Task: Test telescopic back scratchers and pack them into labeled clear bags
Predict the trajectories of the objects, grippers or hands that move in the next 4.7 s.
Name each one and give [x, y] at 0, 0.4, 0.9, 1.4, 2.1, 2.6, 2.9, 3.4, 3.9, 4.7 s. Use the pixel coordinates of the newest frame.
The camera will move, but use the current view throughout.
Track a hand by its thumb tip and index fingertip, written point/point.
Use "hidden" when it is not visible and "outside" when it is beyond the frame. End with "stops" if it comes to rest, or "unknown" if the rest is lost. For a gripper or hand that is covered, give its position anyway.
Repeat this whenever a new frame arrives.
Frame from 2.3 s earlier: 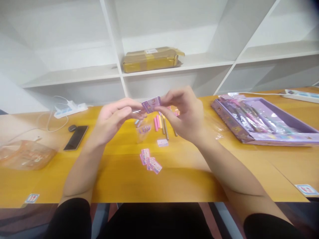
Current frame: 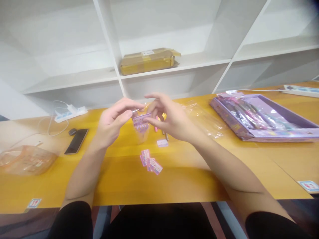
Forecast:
purple label card: [142, 120] [146, 110] [144, 108] [146, 107] [145, 109] [143, 108] [143, 108] [143, 108] [146, 112] [143, 112]
clear bag with purple back scratcher: [143, 130] [146, 125] [146, 123] [146, 122] [146, 124] [145, 123] [145, 123] [145, 124] [146, 129] [145, 128]
left hand: [133, 110]/[143, 109] [142, 116]/[140, 101] [143, 117]/[144, 102] [142, 116]/[144, 103] [146, 114]/[141, 105] [143, 113]/[139, 105] [142, 114]/[138, 104] [143, 112]/[139, 102] [145, 120]/[144, 106] [142, 118]/[140, 105]
right hand: [143, 121]/[143, 100] [148, 111]/[143, 106] [148, 109]/[145, 110] [145, 110]/[154, 103] [141, 111]/[149, 117] [143, 110]/[151, 118] [147, 109]/[148, 116] [142, 111]/[148, 115] [147, 118]/[148, 117] [148, 117]/[150, 119]

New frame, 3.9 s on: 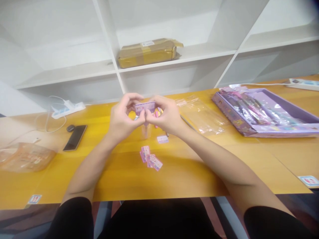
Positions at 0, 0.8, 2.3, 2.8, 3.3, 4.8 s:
purple label card: [145, 108] [142, 108] outside hidden hidden hidden
clear bag with purple back scratcher: [146, 125] [144, 124] [255, 45] [238, 78] [227, 100] hidden
pink telescopic back scratcher: hidden [187, 121] [187, 121] [187, 121] [187, 121] [195, 105]
pink handle grip: [156, 121] [156, 121] [156, 121] [156, 121] [156, 121] [148, 124]
left hand: [144, 115]/[143, 100] [141, 114]/[139, 100] [127, 101]/[126, 93] [128, 104]/[128, 95] [127, 104]/[129, 97] [144, 129]/[145, 128]
right hand: [147, 113]/[147, 112] [147, 112]/[149, 114] [241, 59]/[241, 55] unknown

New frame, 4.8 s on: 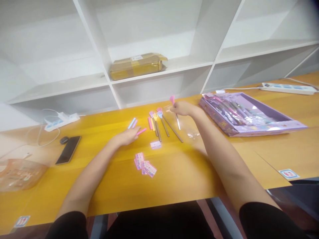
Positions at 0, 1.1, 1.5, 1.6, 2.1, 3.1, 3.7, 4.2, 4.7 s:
pink telescopic back scratcher: [176, 114] [159, 95] [159, 95] [160, 96] [158, 96] [157, 96] [151, 106] [152, 110] [153, 114]
pink handle grip: [141, 131] [122, 110] [118, 108] [119, 110] [118, 109] [115, 109] [115, 111] [120, 113] [128, 116]
left hand: [138, 137]/[139, 135] [113, 111]/[121, 113] [117, 113]/[122, 110] [118, 113]/[122, 111] [117, 112]/[122, 111] [116, 111]/[119, 111] [116, 111]/[117, 113] [121, 113]/[123, 115] [128, 116]/[131, 117]
right hand: [171, 110]/[175, 113] [181, 78]/[178, 89] [177, 80]/[171, 90] [176, 82]/[170, 93] [177, 79]/[171, 91] [179, 78]/[165, 85] [184, 86]/[175, 93] [182, 91]/[175, 101] [173, 100]/[166, 109]

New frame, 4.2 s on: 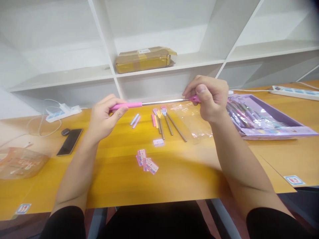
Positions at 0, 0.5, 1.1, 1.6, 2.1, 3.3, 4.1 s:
pink telescopic back scratcher: [172, 101] [171, 106] [169, 108] [166, 110] [155, 102] [156, 84] [159, 86]
pink handle grip: [128, 106] [136, 110] [141, 112] [140, 112] [127, 106] [76, 99] hidden
left hand: [127, 107]/[129, 108] [134, 111]/[136, 112] [140, 113]/[142, 117] [138, 113]/[140, 116] [130, 109]/[125, 114] [83, 97]/[80, 102] [93, 98]/[91, 101]
right hand: [196, 86]/[185, 97] [187, 95]/[175, 105] [178, 99]/[170, 109] [172, 102]/[166, 112] [167, 102]/[160, 103] [225, 71]/[226, 76] [231, 81]/[221, 77]

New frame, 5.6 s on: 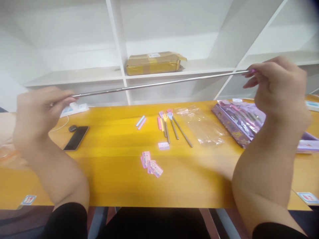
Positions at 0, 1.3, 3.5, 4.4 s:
pink telescopic back scratcher: [164, 83] [153, 115] [170, 80] [161, 82]
left hand: [74, 97]/[75, 98] [143, 116]/[140, 119] [89, 92]/[85, 90] [86, 92]/[85, 90]
right hand: [258, 71]/[241, 76] [165, 117]/[160, 118] [254, 76]/[246, 73] [231, 81]/[226, 77]

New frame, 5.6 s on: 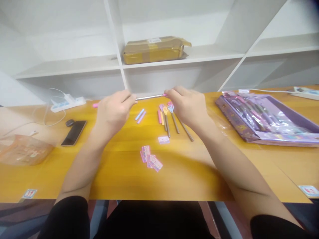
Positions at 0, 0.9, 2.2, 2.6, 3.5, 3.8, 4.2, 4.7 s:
pink telescopic back scratcher: [152, 96] [151, 106] [150, 105] [159, 78] [168, 71] [168, 68] [163, 71] [157, 74]
pink handle grip: [99, 105] [103, 109] [101, 107] [52, 89] [51, 84] [51, 83] [48, 85] [38, 85]
left hand: [134, 100]/[135, 104] [140, 106]/[138, 112] [130, 106]/[133, 110] [85, 88]/[84, 91] [90, 84]/[89, 87] [84, 82]/[84, 84] [74, 83]/[77, 87] [75, 84]/[76, 88]
right hand: [175, 97]/[163, 96] [164, 106]/[157, 108] [164, 101]/[159, 104] [233, 67]/[224, 74] [250, 64]/[238, 65] [255, 65]/[243, 63] [246, 64]/[235, 63] [235, 67]/[224, 71]

